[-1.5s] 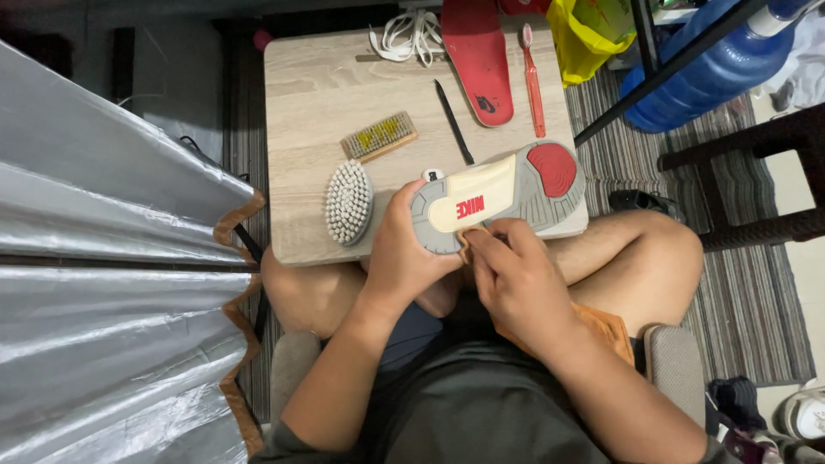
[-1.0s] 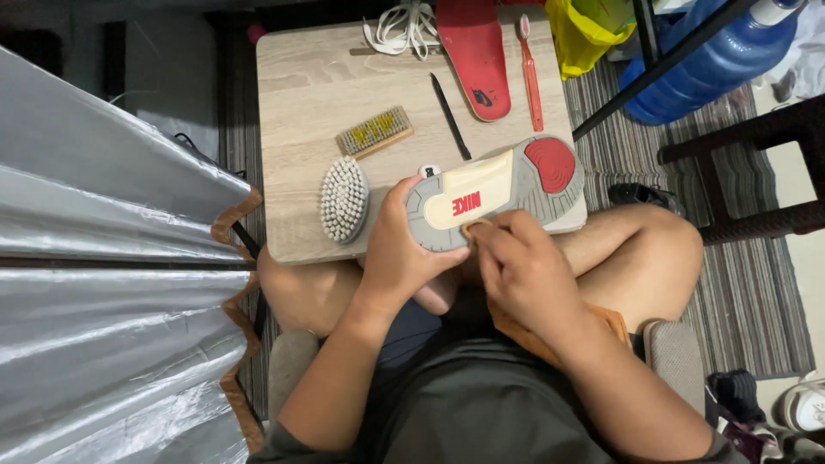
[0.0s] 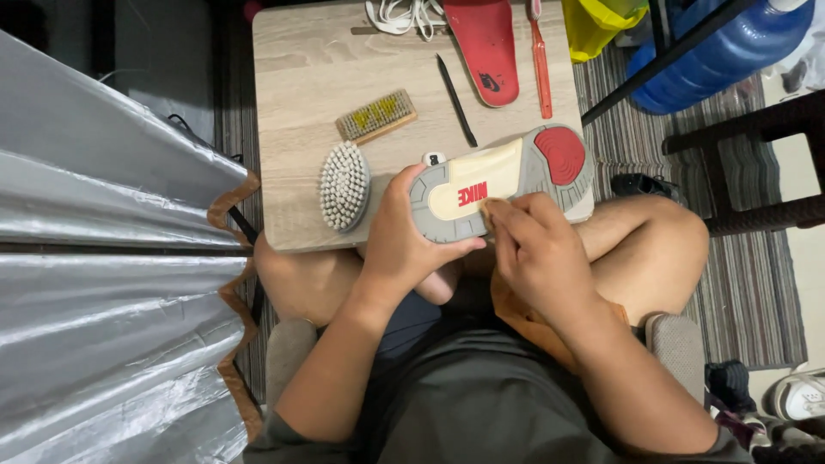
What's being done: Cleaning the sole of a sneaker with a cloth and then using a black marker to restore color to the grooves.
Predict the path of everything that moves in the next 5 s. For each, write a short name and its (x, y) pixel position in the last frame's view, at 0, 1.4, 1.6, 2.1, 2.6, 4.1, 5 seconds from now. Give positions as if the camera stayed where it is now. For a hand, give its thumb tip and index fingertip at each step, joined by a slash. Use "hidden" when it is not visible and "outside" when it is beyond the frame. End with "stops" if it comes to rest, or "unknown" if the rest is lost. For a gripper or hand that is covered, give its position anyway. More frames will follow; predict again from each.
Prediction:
white Nike sneaker with grey and red sole: (500, 184) (499, 187) (499, 186) (500, 188) (504, 188) (543, 205) (511, 198)
orange cloth: (531, 325) (526, 326) (534, 303) (527, 325) (546, 299) (599, 296) (560, 286)
left hand: (480, 243)/(419, 160) (479, 245)/(418, 160) (480, 245)/(418, 159) (479, 247)/(419, 161) (470, 253)/(421, 160) (474, 284)/(434, 176) (484, 273)/(455, 192)
right hand: (499, 216)/(487, 208) (499, 234)/(493, 229) (522, 216)/(513, 212) (488, 241)/(487, 239) (564, 241)/(551, 234) (743, 178)/(662, 140) (628, 153)/(584, 137)

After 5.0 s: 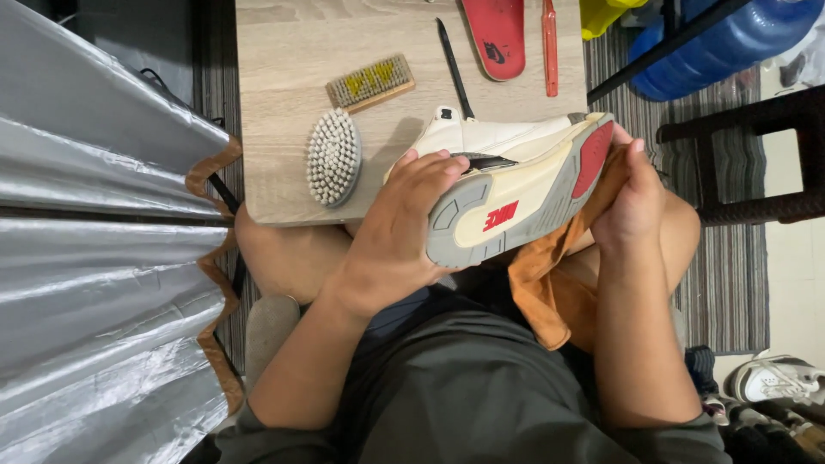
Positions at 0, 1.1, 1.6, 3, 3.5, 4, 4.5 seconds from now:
white Nike sneaker with grey and red sole: (513, 180) (507, 184) (506, 187) (504, 199) (505, 192) (496, 170) (495, 173)
orange cloth: (554, 273) (546, 274) (548, 275) (556, 297) (554, 297) (551, 281) (588, 288)
left hand: (480, 258)/(457, 171) (481, 261)/(449, 167) (474, 267)/(434, 158) (533, 289)/(500, 217) (516, 291)/(481, 191) (461, 241)/(422, 140) (461, 245)/(426, 147)
right hand: (639, 139)/(592, 119) (617, 145)/(589, 134) (623, 144)/(590, 140) (592, 138)/(561, 137) (591, 138)/(564, 131) (621, 159)/(622, 149) (477, 219)/(476, 207)

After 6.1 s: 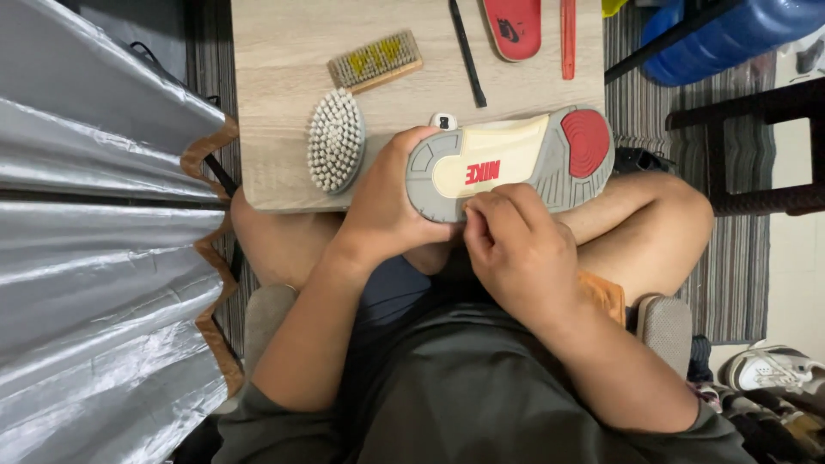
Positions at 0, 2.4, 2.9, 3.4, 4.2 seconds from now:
white Nike sneaker with grey and red sole: (508, 162) (497, 168) (508, 166) (508, 165) (474, 174)
orange cloth: (601, 296) outside stops
left hand: (458, 227)/(434, 124) (456, 233)/(433, 128) (457, 238)/(432, 130) (459, 245)/(425, 117) (463, 249)/(438, 131)

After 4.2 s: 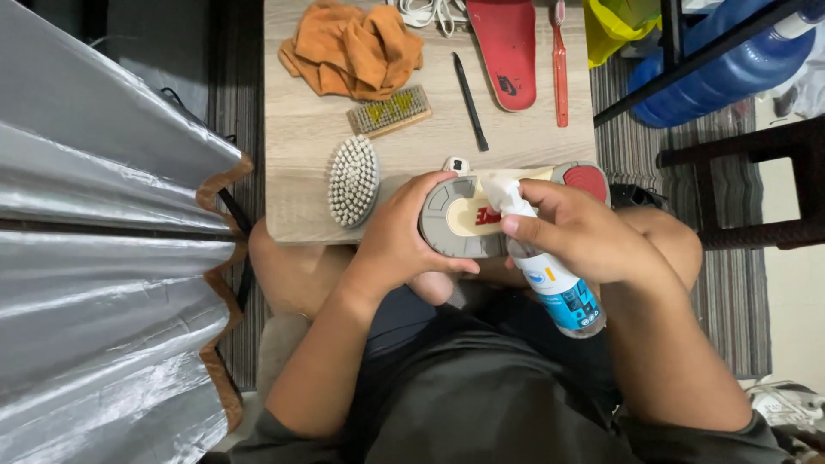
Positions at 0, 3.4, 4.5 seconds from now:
white Nike sneaker with grey and red sole: (487, 211) (516, 206) (515, 209)
right hand: (500, 232)/(488, 224) outside (474, 118)/(491, 119)

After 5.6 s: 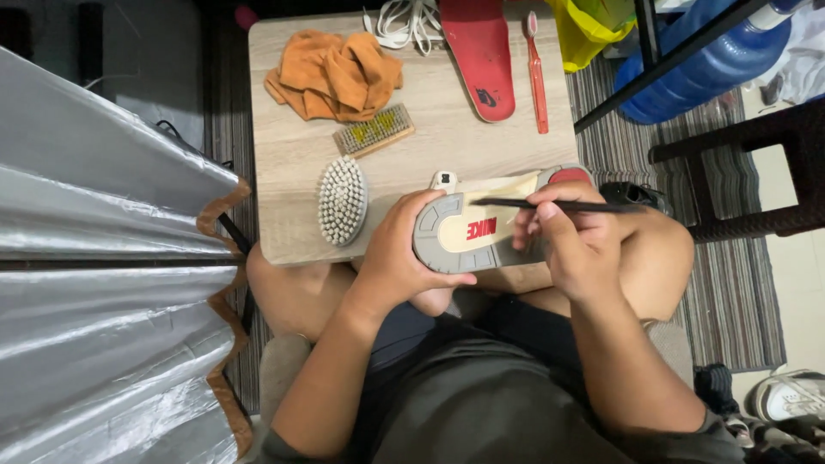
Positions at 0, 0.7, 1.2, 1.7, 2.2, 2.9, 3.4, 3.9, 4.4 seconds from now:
white Nike sneaker with grey and red sole: (500, 220) (512, 216) (510, 218) (511, 208) (507, 207) (513, 205) stops
black pen-like pointed tool: (557, 205) (576, 227) (557, 246) (583, 249) (576, 225) (541, 256) (510, 272) (506, 279) (526, 262)
left hand: (471, 287)/(439, 193) (495, 290)/(450, 202) (492, 290)/(449, 202) (491, 289)/(439, 209) (507, 289)/(440, 215) (501, 289)/(446, 209) (497, 282)/(446, 210) (494, 274)/(447, 213) (499, 285)/(446, 212)
right hand: (537, 209)/(529, 203) (562, 225)/(544, 240) (566, 242)/(565, 249) (535, 252)/(518, 250) (534, 214)/(542, 215) (503, 232)/(519, 238) (479, 243)/(493, 246) (473, 253)/(486, 257) (493, 248)/(503, 249)

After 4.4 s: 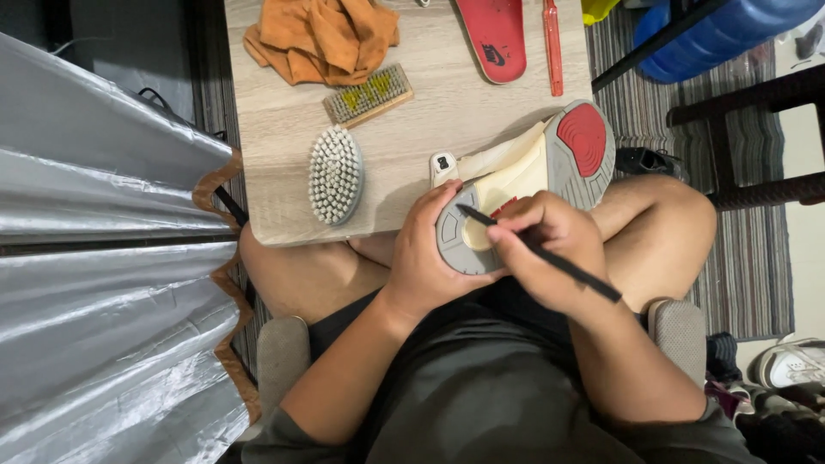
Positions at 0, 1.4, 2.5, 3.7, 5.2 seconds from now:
black pen-like pointed tool: (539, 251) (556, 233) (550, 254) (505, 290) (502, 283)
right hand: (500, 228)/(511, 229) (499, 222)/(511, 220) (499, 230)/(511, 223) (482, 258)/(502, 267) (477, 244)/(480, 257)

